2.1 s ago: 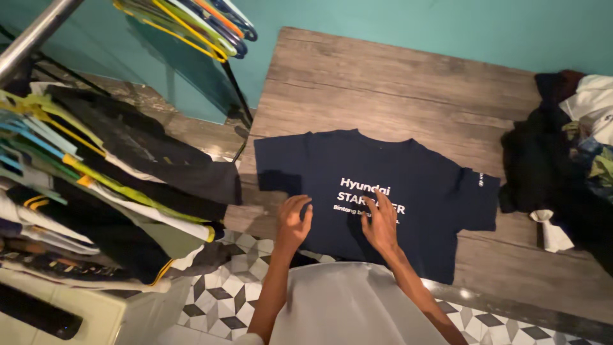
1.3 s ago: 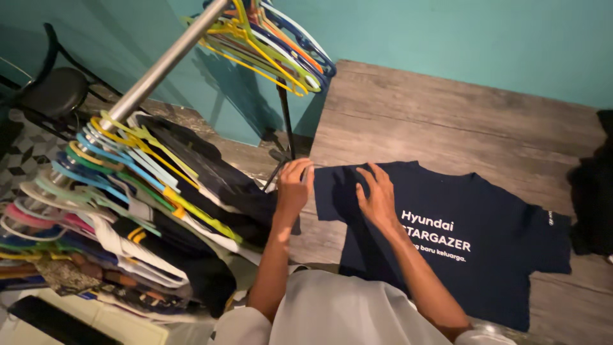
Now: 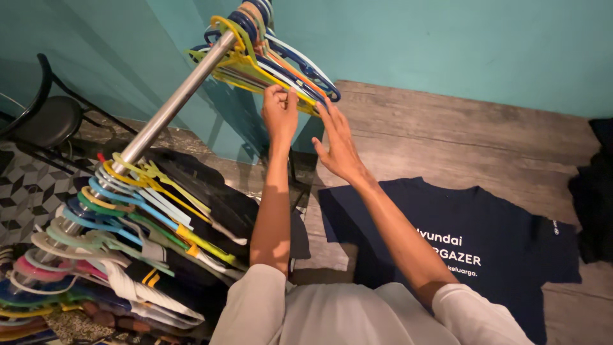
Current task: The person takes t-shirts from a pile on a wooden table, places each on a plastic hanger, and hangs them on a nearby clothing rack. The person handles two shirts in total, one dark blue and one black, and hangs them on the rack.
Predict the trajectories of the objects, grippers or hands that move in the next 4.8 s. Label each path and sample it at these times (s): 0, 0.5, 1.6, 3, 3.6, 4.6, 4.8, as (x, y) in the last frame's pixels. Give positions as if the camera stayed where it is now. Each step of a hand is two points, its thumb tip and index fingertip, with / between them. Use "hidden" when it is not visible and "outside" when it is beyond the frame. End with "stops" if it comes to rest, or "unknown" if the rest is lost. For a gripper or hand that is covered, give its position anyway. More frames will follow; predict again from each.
navy Hyundai Stargazer t-shirt: (445, 251) (445, 251) (445, 251) (445, 251) (445, 251) (458, 251) (460, 250)
yellow plastic hanger: (261, 77) (308, 146) (473, 265) (504, 261) (512, 248) (515, 194) (496, 188)
left hand: (292, 89)/(284, 87) (339, 147)/(335, 144) (437, 294)/(432, 252) (409, 274)/(406, 253) (444, 238)/(445, 230) (435, 196)/(437, 197) (439, 189)/(440, 190)
right hand: (314, 140)/(320, 103) (373, 158)/(372, 149) (543, 276)/(542, 273) (507, 301)/(540, 282) (513, 289)/(547, 276) (539, 228)/(553, 192) (524, 217)/(531, 183)

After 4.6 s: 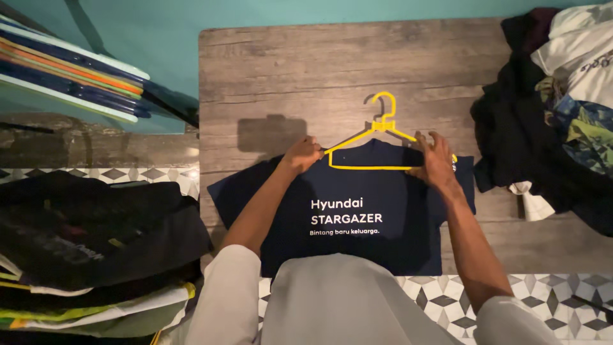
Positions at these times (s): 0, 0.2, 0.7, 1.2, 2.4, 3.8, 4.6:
yellow plastic hanger: (383, 144) (365, 140) (333, 146) (329, 146) (318, 145) (323, 143) (338, 134)
left hand: (314, 159)/(317, 159) (314, 152)/(317, 152) (319, 149)/(321, 146) (358, 170)/(369, 143) (357, 165)/(363, 138) (308, 141)/(309, 141) (317, 141)/(313, 138)
right hand: (410, 174)/(418, 134) (395, 166)/(397, 127) (355, 175)/(351, 137) (349, 192)/(345, 177) (388, 163)/(384, 155) (328, 135)/(334, 129) (344, 127)/(348, 120)

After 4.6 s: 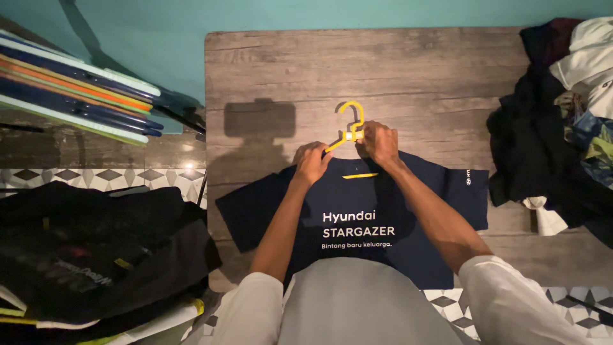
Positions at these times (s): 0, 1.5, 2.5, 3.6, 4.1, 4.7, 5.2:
navy Hyundai Stargazer t-shirt: (358, 220) (366, 304) (288, 331) (177, 280) (141, 276) (32, 317) outside
yellow plastic hanger: (352, 146) (386, 223) (325, 233) (147, 247) (57, 241) outside outside
left hand: (330, 152)/(327, 149) (343, 235)/(342, 232) (173, 256)/(168, 253) (187, 264)/(181, 255) (192, 262)/(185, 254) (163, 294)/(149, 276) outside
right hand: (359, 139)/(363, 131) (413, 245)/(415, 234) (350, 256)/(350, 248) (158, 290)/(156, 284) (52, 298)/(49, 288) outside outside

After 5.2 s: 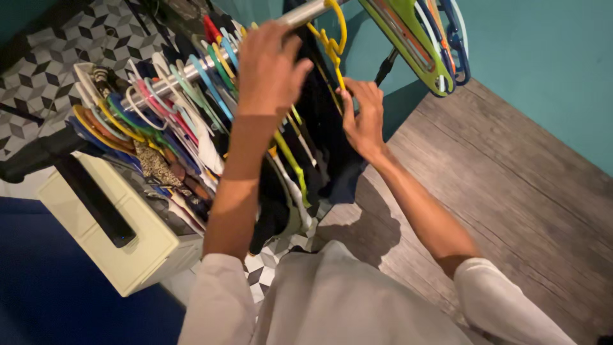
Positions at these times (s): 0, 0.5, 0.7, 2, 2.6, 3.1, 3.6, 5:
navy Hyundai Stargazer t-shirt: (333, 139) (332, 136) (334, 140) (336, 151) (333, 158) (307, 146) stops
yellow plastic hanger: (331, 58) (313, 54) (312, 53) (317, 60) (288, 76) (273, 72) (273, 72) hidden
left hand: (308, 67)/(295, 35) (275, 51)/(265, 15) (274, 47)/(265, 13) (277, 52)/(269, 12) (287, 60)/outside (297, 90)/(281, 46) (378, 202)/(379, 179) outside/(485, 342)
right hand: (344, 91)/(344, 82) (325, 79)/(323, 70) (323, 90)/(331, 69) (319, 102)/(323, 52) (313, 117)/(285, 69) (326, 143)/(322, 103) (403, 206)/(407, 178) outside

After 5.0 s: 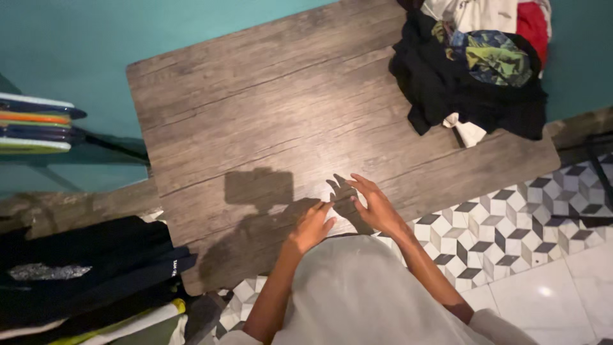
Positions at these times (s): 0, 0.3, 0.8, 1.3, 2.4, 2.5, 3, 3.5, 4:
black t-shirt: (436, 86) (436, 86) (436, 86) (436, 86) (423, 91) (424, 96) (452, 164) (447, 166) (410, 184)
left hand: (335, 219)/(333, 201) (317, 227)/(314, 211) (332, 230)/(330, 215) (413, 199)/(411, 185) (435, 115)/(448, 112) (440, 126)/(451, 126) (474, 190)/(478, 188) (448, 184)/(448, 151) (384, 201)/(381, 173)
right hand: (353, 198)/(348, 180) (353, 223)/(350, 205) (373, 224)/(371, 206) (455, 193)/(457, 177) (493, 178)/(497, 162) (489, 173)/(494, 156) (466, 191)/(464, 171) (463, 174)/(462, 164) (439, 192)/(442, 167)

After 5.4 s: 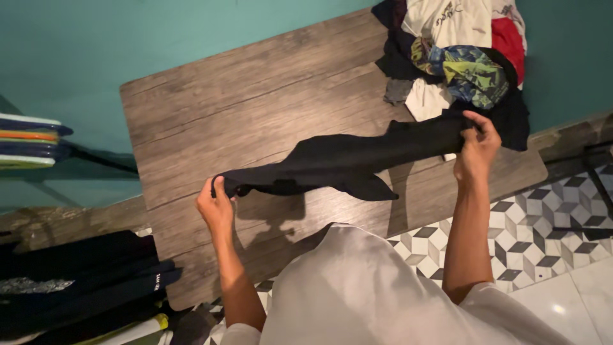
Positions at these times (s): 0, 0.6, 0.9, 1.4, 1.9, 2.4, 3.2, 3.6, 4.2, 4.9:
black t-shirt: (340, 163) (335, 141) (330, 136) (334, 148) (331, 165) (327, 167) (340, 176) (340, 191) (339, 181) (312, 168)
left hand: (219, 176)/(224, 181) (291, 171)/(276, 153) (315, 185)/(301, 173) (294, 162)/(291, 160) (268, 213)/(266, 214) (298, 251)/(279, 255) (291, 237)/(283, 234) (280, 273)/(273, 273) (289, 178)/(273, 172) (202, 168)/(202, 163)
right hand: (463, 132)/(466, 114) (362, 160)/(372, 128) (347, 202)/(356, 177) (382, 178)/(379, 179) (413, 187)/(413, 185) (371, 206)/(379, 200) (427, 195)/(428, 193) (433, 210)/(430, 205) (386, 151)/(381, 134) (354, 84)/(360, 69)

